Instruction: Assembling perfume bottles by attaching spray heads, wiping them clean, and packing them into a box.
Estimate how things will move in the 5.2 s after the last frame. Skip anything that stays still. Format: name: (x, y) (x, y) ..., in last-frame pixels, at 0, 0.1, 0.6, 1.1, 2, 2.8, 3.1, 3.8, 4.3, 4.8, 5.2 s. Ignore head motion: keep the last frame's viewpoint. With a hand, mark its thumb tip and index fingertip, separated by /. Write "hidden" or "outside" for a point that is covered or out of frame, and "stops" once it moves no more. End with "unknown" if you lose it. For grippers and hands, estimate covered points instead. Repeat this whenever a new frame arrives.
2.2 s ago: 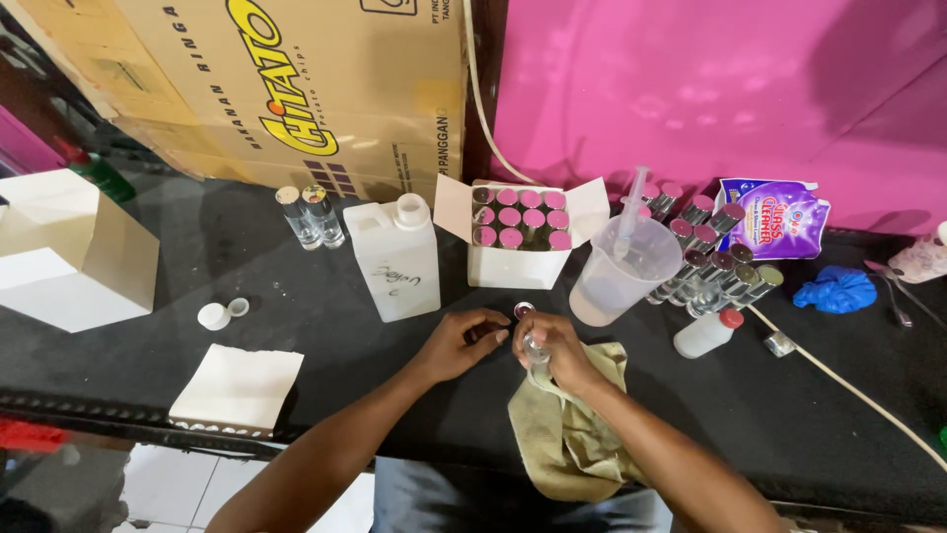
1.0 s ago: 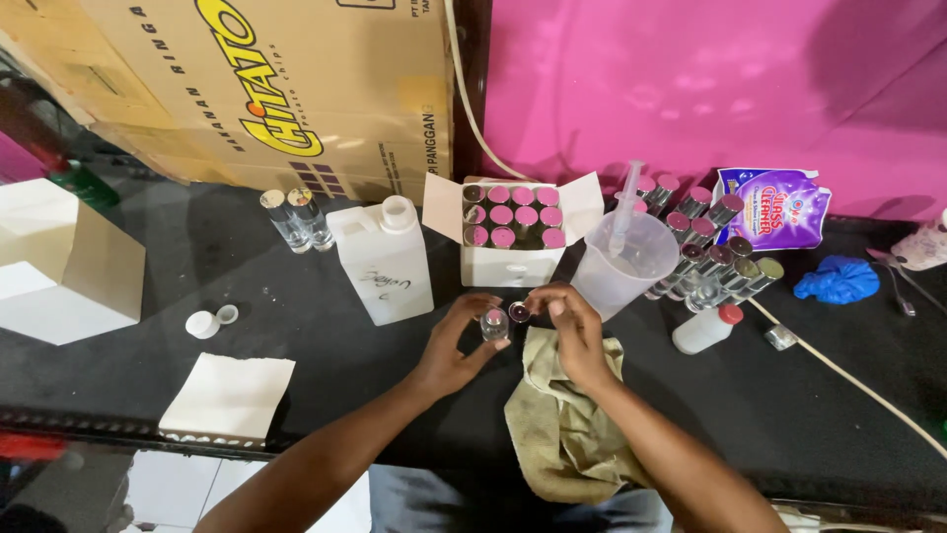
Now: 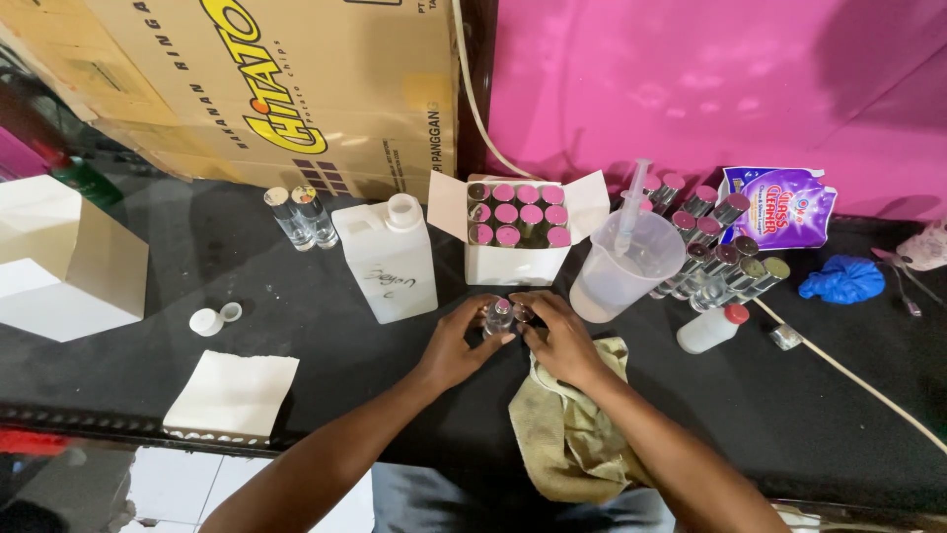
yellow-green wiping cloth: (573, 429) (573, 429) (574, 430) (570, 426) (535, 397) (529, 395) (525, 398) (529, 397) (536, 380) (532, 389) (529, 393)
left hand: (510, 335)/(498, 300) (509, 334)/(500, 298) (506, 339)/(502, 305) (507, 338)/(502, 308) (504, 340)/(505, 305) (496, 336)/(500, 299) (499, 340)/(499, 297) (505, 341)/(504, 302) (505, 342)/(508, 319) (506, 339)/(510, 303) (509, 341)/(511, 310)
right hand: (518, 330)/(510, 297) (520, 323)/(513, 297) (541, 371)/(555, 343) (560, 336)/(590, 342) (512, 330)/(500, 305) (494, 328)/(487, 323) (502, 339)/(497, 333) (523, 329)/(513, 319) (516, 300)/(491, 301) (532, 326)/(512, 322) (503, 330)/(488, 317)

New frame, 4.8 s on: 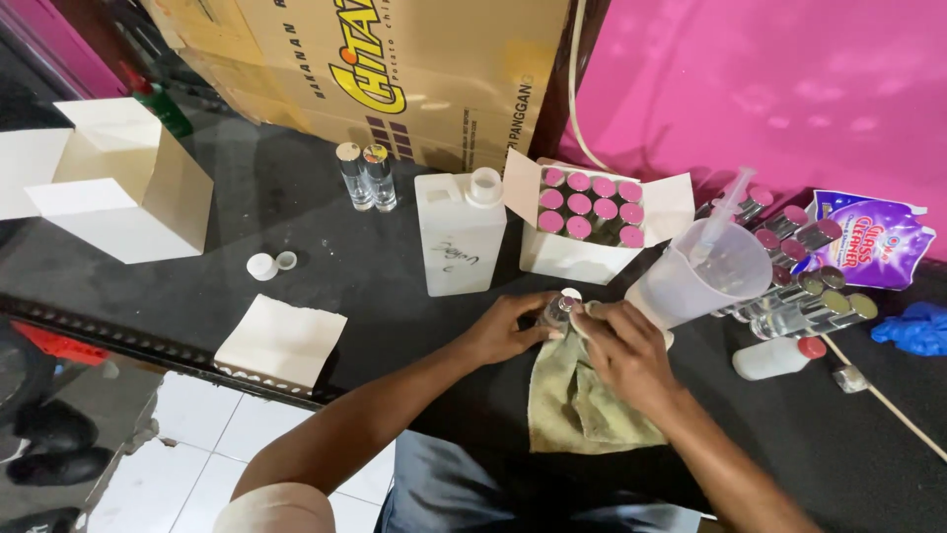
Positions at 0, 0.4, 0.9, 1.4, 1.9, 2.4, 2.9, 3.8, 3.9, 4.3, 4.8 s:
clear glass perfume bottle: (556, 312) (549, 314) (550, 312) (538, 318) (545, 324) (550, 326) (550, 326) (551, 325) (550, 326) (548, 326) (532, 306)
left hand: (556, 335)/(566, 299) (561, 338)/(567, 306) (551, 332)/(561, 293) (549, 333)/(556, 315) (549, 344)/(554, 323) (551, 346)/(557, 323) (550, 350)/(553, 317) (553, 348)/(555, 320) (552, 349)/(554, 322) (550, 350)/(551, 317) (549, 319)/(546, 289)
right hand: (590, 326)/(570, 319) (564, 326)/(550, 310) (607, 342)/(587, 329) (576, 332)/(552, 317) (590, 325)/(568, 307) (586, 336)/(564, 325) (601, 328)/(586, 305) (602, 330)/(587, 309) (597, 335)/(585, 315) (596, 334)/(582, 317) (579, 325)/(577, 297)

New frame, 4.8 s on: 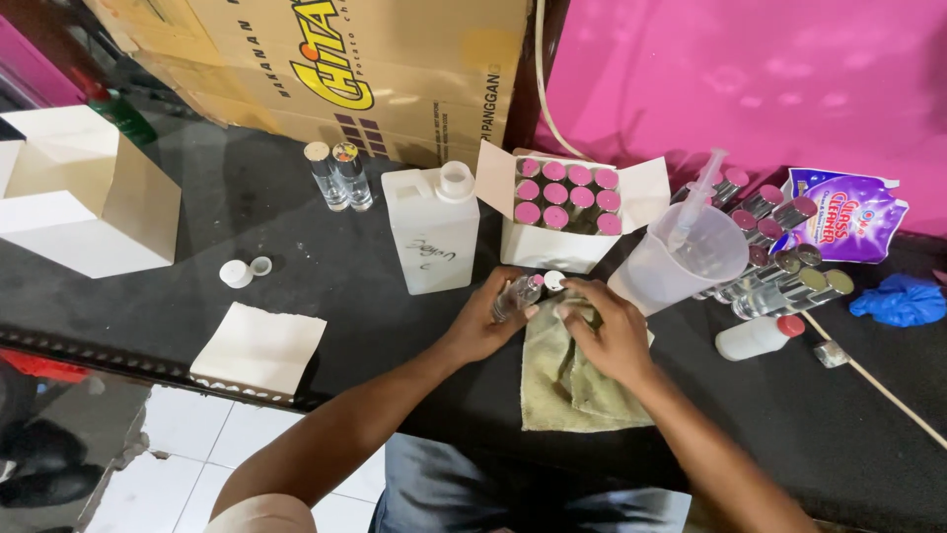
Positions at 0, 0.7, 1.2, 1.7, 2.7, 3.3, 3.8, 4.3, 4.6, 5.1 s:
shiny silver bottle cap: (553, 281) (556, 278) (561, 273) (541, 282) (543, 278) (540, 283) (537, 272) (532, 265) (536, 273) (543, 279)
left hand: (534, 310)/(530, 280) (530, 310)/(529, 280) (525, 308)/(529, 278) (531, 312)/(531, 279) (531, 313)/(536, 290) (526, 313)/(525, 303) (525, 307)/(528, 284) (524, 298)/(526, 276) (528, 307)/(529, 281) (529, 314)/(530, 285)
right hand: (564, 314)/(561, 286) (548, 297)/(561, 281) (566, 290)/(580, 255) (547, 299)/(552, 278) (553, 320)/(547, 246) (559, 296)/(549, 262) (571, 298)/(565, 266) (572, 298)/(570, 271) (550, 295)/(552, 276) (538, 306)/(530, 298)

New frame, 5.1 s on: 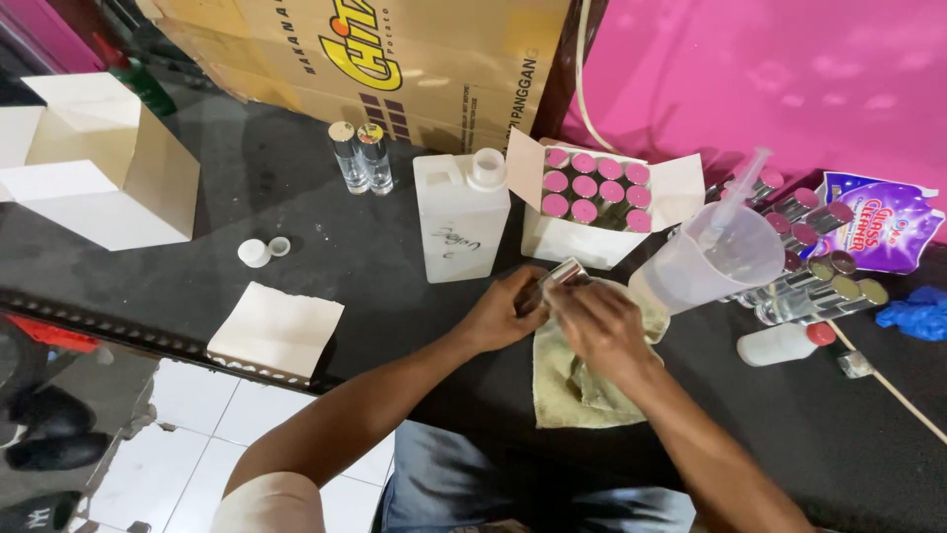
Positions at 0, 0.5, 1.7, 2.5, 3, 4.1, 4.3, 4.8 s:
shiny silver bottle cap: (565, 274) (568, 276) (567, 279) (562, 288) (559, 281) (527, 301) (526, 305) (523, 311)
yellow-green wiping cloth: (590, 370) (593, 367) (610, 356) (603, 361) (606, 360) (623, 366) (610, 364) (616, 357)
right hand: (561, 301)/(553, 293) (563, 300)/(554, 288) (616, 275)/(603, 264) (591, 277)/(585, 269) (601, 285)/(595, 275) (586, 296)/(584, 279) (576, 302)/(574, 285) (550, 317)/(546, 306)

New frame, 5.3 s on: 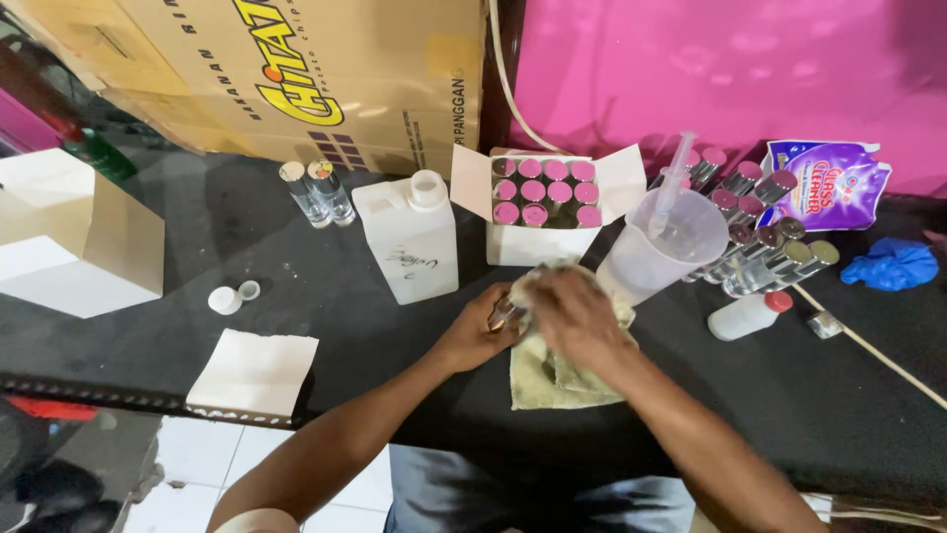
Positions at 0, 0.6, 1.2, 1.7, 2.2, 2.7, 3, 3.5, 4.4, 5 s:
clear glass perfume bottle: (511, 308) (527, 295) (521, 290) (517, 288) (512, 310) (533, 297) (581, 207) (560, 210) (558, 228) (559, 228)
shiny silver bottle cap: (496, 320) (497, 316) (493, 313) (490, 313) (495, 325) (510, 287) (612, 192) (556, 188) (559, 217) (560, 219)
left hand: (514, 333)/(523, 293) (510, 329)/(517, 298) (506, 327)/(510, 297) (507, 324)/(508, 292) (519, 330)/(519, 288) (517, 323)/(506, 266) (518, 325)/(530, 294) (521, 328)/(535, 305) (521, 328)/(541, 300) (532, 349)/(549, 308)
right hand: (534, 294)/(530, 287) (563, 277)/(559, 269) (566, 278)/(564, 272) (554, 306)/(549, 299) (527, 299)/(520, 288) (526, 315)/(532, 287) (565, 221)/(591, 186) (537, 225)/(561, 160) (572, 231)/(554, 211) (585, 218)/(584, 227)

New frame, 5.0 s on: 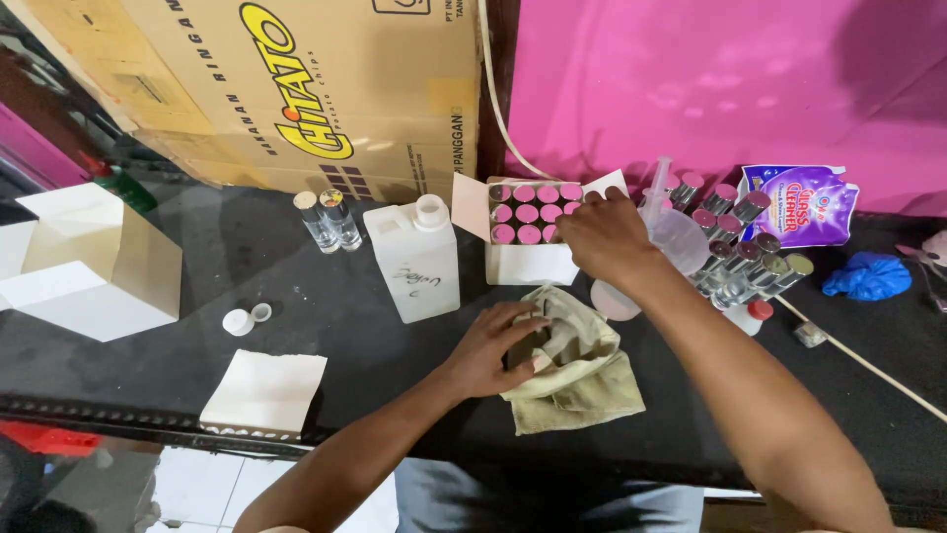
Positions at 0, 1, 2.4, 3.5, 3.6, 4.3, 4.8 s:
yellow-green wiping cloth: (571, 363) (581, 403) (531, 423) (487, 435) stops
glass perfume bottle with silver cap: (576, 234) (590, 207) (541, 309) (570, 312) (560, 319) stops
left hand: (535, 357)/(550, 319) (541, 393)/(560, 395) (552, 333)/(550, 309) (578, 339)/(586, 303) (580, 344)/(568, 320) (567, 343)/(557, 325) (567, 343)/(558, 327)
right hand: (581, 236)/(581, 244) (611, 194)/(610, 184) (519, 424)/(504, 411) (560, 377)/(552, 367) (581, 320)/(570, 313) (543, 315)/(551, 293) (563, 320)/(555, 275)

